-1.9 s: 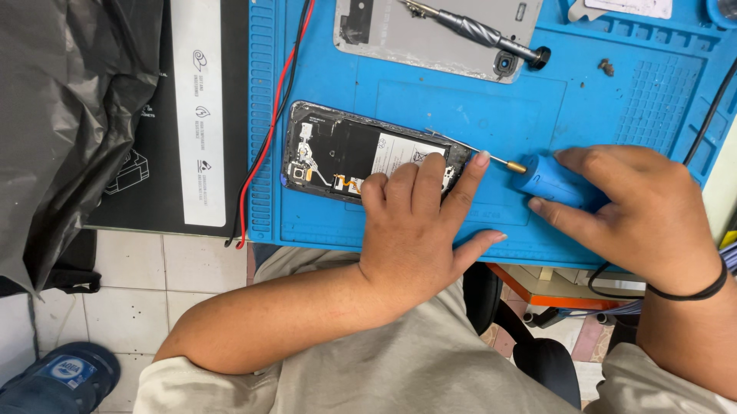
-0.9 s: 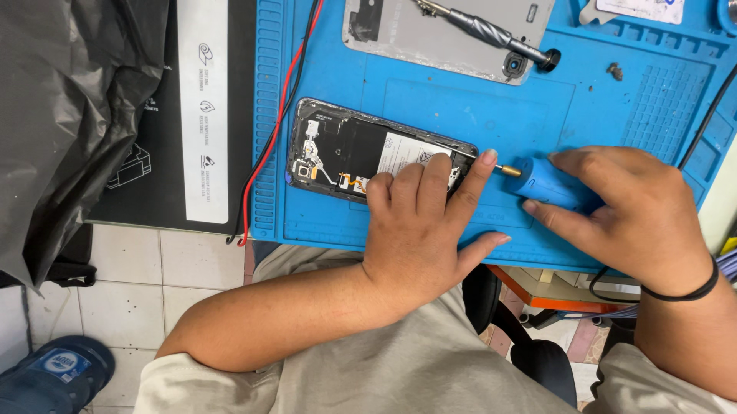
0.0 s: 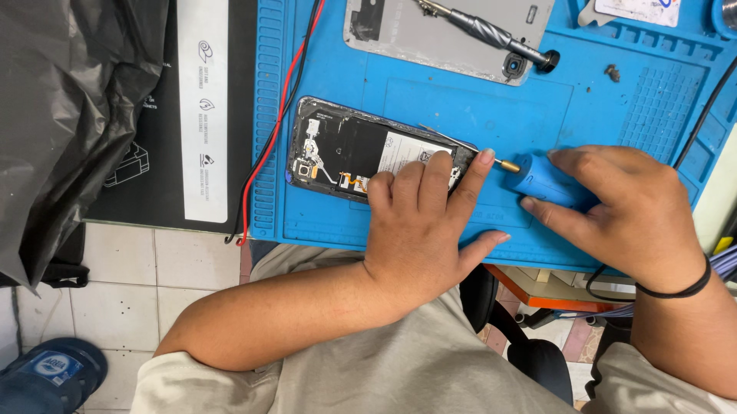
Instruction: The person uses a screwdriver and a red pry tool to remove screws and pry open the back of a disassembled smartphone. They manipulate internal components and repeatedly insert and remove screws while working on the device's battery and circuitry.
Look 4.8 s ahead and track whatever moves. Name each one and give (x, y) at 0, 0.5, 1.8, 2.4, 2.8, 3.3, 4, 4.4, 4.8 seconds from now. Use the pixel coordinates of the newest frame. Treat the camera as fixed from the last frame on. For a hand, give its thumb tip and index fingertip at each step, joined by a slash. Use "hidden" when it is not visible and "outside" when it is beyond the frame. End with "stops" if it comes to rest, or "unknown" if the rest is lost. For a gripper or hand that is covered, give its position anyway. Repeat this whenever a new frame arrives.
blue electric glue remover tool: (547, 182) (543, 184) (531, 177) (520, 171) (515, 169) (511, 165) (495, 150) (532, 184) (529, 208)
opened smartphone body: (383, 156) (385, 156) (383, 155) (383, 155) (386, 154) (387, 152) (387, 149) (398, 161) (398, 161)
left hand: (501, 237)/(484, 152) (501, 237)/(489, 152) (500, 237)/(483, 147) (495, 237)/(474, 144) (493, 237)/(470, 144) (494, 237)/(468, 140) (494, 238)/(460, 134) (426, 194)/(406, 160) (396, 208)/(390, 192)
right hand: (532, 201)/(559, 166) (526, 204)/(553, 164) (518, 201)/(541, 156) (507, 197)/(529, 150) (500, 196)/(520, 146) (499, 193)/(519, 145) (488, 178)/(503, 130) (523, 212)/(515, 150) (504, 232)/(488, 169)

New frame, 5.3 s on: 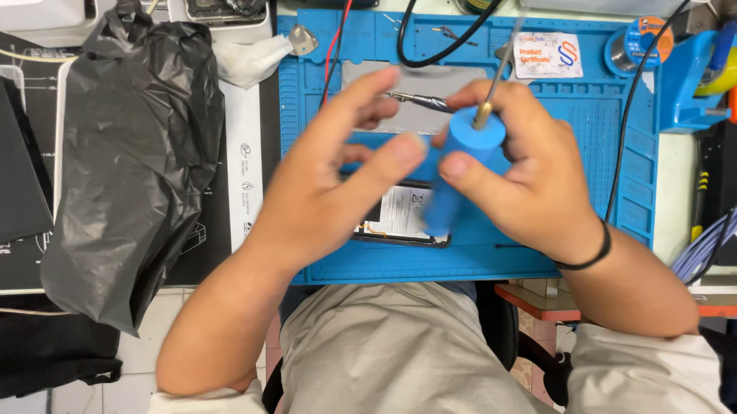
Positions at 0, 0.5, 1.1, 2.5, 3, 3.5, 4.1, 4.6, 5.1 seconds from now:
blue electric glue remover tool: (466, 152) (396, 110) (360, 199) (280, 218) (278, 220) (286, 199) (304, 159) (301, 155) (264, 191)
purple phone back cover with gray inside: (417, 94) (417, 94) (417, 94) (417, 94) (417, 94) (417, 94) (412, 103) (566, 136) (388, 200)
left hand: (406, 148)/(397, 76) (427, 120)/(433, 67) (404, 207)/(403, 192) (291, 180)/(305, 178) (281, 178)/(298, 178) (330, 170)/(317, 166) (360, 128)/(335, 129) (349, 121)/(329, 122) (311, 155)/(288, 148)
right hand: (447, 165)/(463, 110) (429, 167)/(429, 98) (471, 190)/(480, 173) (574, 125)/(586, 116) (573, 124)/(576, 106) (505, 120)/(502, 115) (452, 130)/(488, 95) (604, 138)/(587, 120) (375, 251)/(371, 161)

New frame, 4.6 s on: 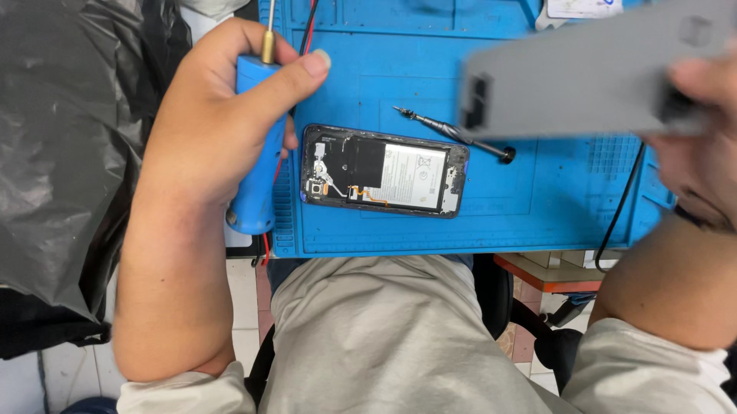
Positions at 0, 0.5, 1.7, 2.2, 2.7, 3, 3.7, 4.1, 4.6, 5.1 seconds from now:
blue electric glue remover tool: (259, 115) (215, 166) (266, 195) (271, 197) (270, 195) (282, 207) (281, 215) (280, 213) (276, 213) (268, 217)
purple phone back cover with gray inside: (599, 75) (377, 165) (381, 165) (379, 163) (377, 155) (378, 160) stops
left hand: (318, 66)/(294, 68) (270, 116)/(241, 106) (314, 189)/(286, 171) (315, 189)/(285, 168) (316, 187)/(282, 168) (323, 198)/(295, 171) (325, 210)/(295, 191) (326, 209)/(294, 186) (325, 212)/(292, 189) (313, 210)/(288, 189)
right hand: (652, 76)/(632, 52) (359, 233)/(349, 120) (441, 213)/(452, 131) (446, 198)/(472, 138) (440, 191)/(455, 155) (439, 186)/(457, 157) (425, 201)/(445, 164) (427, 198)/(433, 164) (423, 200)/(430, 161) (419, 208)/(428, 168)

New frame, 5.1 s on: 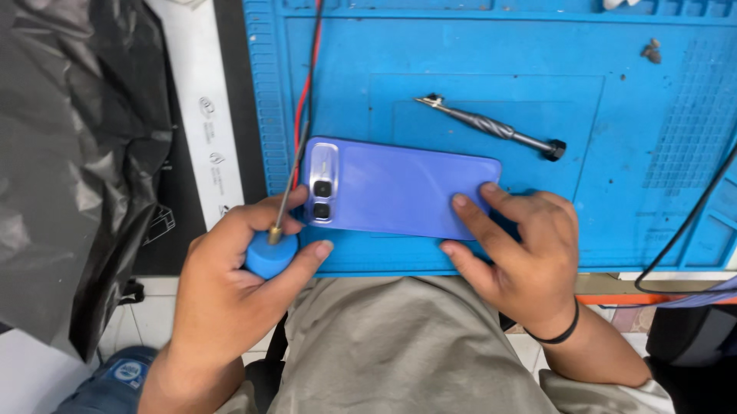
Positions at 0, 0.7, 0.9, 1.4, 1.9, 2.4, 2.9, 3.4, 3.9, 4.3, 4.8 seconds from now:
blue electric glue remover tool: (271, 256) (255, 268) (251, 275) (198, 293) (218, 275) (462, 221) (560, 201) (509, 208) (506, 206) (498, 210) (500, 203)
purple phone back cover with gray inside: (402, 189) (385, 191) (377, 196) (426, 126) (489, 34) (540, 26) stops
left hand: (321, 248)/(295, 225) (306, 268)/(280, 240) (299, 276)/(274, 251) (173, 262)/(209, 239) (222, 278)/(188, 198) (443, 247)/(433, 144) (405, 278)/(382, 220) (454, 279)/(422, 182) (458, 280)/(419, 180) (459, 272)/(423, 173) (455, 273)/(422, 179)
right hand: (442, 245)/(459, 205) (352, 269)/(315, 167) (343, 254)/(307, 168) unknown

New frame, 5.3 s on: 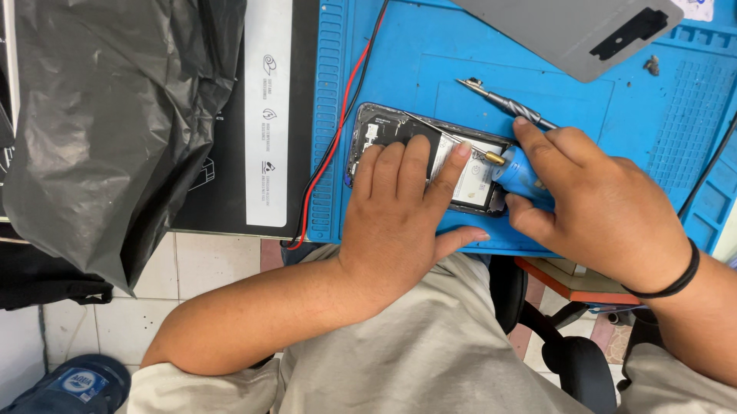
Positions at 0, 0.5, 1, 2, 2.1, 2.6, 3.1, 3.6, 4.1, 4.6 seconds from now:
blue electric glue remover tool: (522, 176) (518, 173) (508, 175) (491, 166) (489, 166) (483, 168) (480, 165) (486, 155) stops
left hand: (481, 242)/(461, 143) (482, 242)/(457, 143) (478, 242)/(459, 143) (476, 246)/(442, 141) (475, 246)/(441, 141) (474, 245)/(443, 141) (470, 241)/(454, 143) (471, 238)/(450, 146) (471, 237)/(453, 142) (475, 239)/(452, 139)
right hand: (512, 202)/(518, 125) (513, 199)/(517, 121) (503, 202)/(509, 125) (484, 192)/(488, 113) (485, 192)/(485, 110) (481, 194)/(477, 114) (480, 192)/(476, 116) (483, 182)/(478, 108) (480, 175)/(477, 110) (474, 183)/(472, 114)

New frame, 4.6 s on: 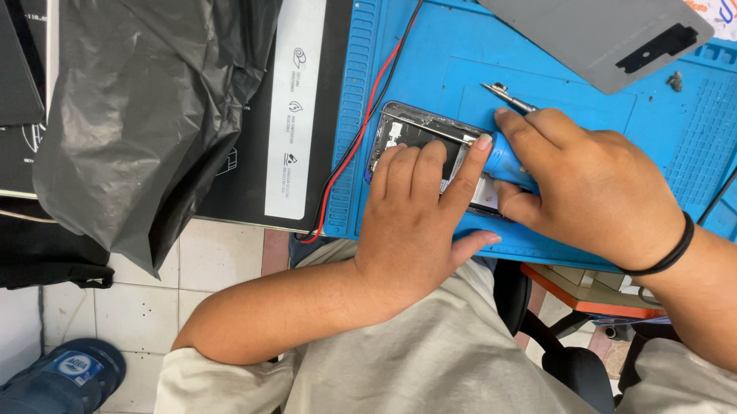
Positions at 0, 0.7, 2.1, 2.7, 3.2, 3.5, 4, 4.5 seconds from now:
blue electric glue remover tool: (509, 161) (514, 155) (537, 119) (506, 270) (490, 281) (472, 287) (455, 295) (449, 302)
opened smartphone body: (447, 162) (447, 164) (441, 164) (449, 163) (447, 167) (482, 151) (491, 152) (491, 152)
left hand: (496, 242)/(484, 139) (495, 241)/(480, 143) (415, 212)/(364, 122) (391, 208)/(335, 95) (401, 205)/(388, 63) (440, 220)/(418, 79) (411, 290)/(411, 224) (408, 299)/(425, 229)
right hand: (498, 187)/(503, 117) (504, 184)/(509, 114) (531, 150)/(523, 82) (496, 275)/(471, 238) (489, 274)/(456, 247) (469, 271)/(439, 250) (459, 303)/(435, 265) (449, 304)/(425, 268)

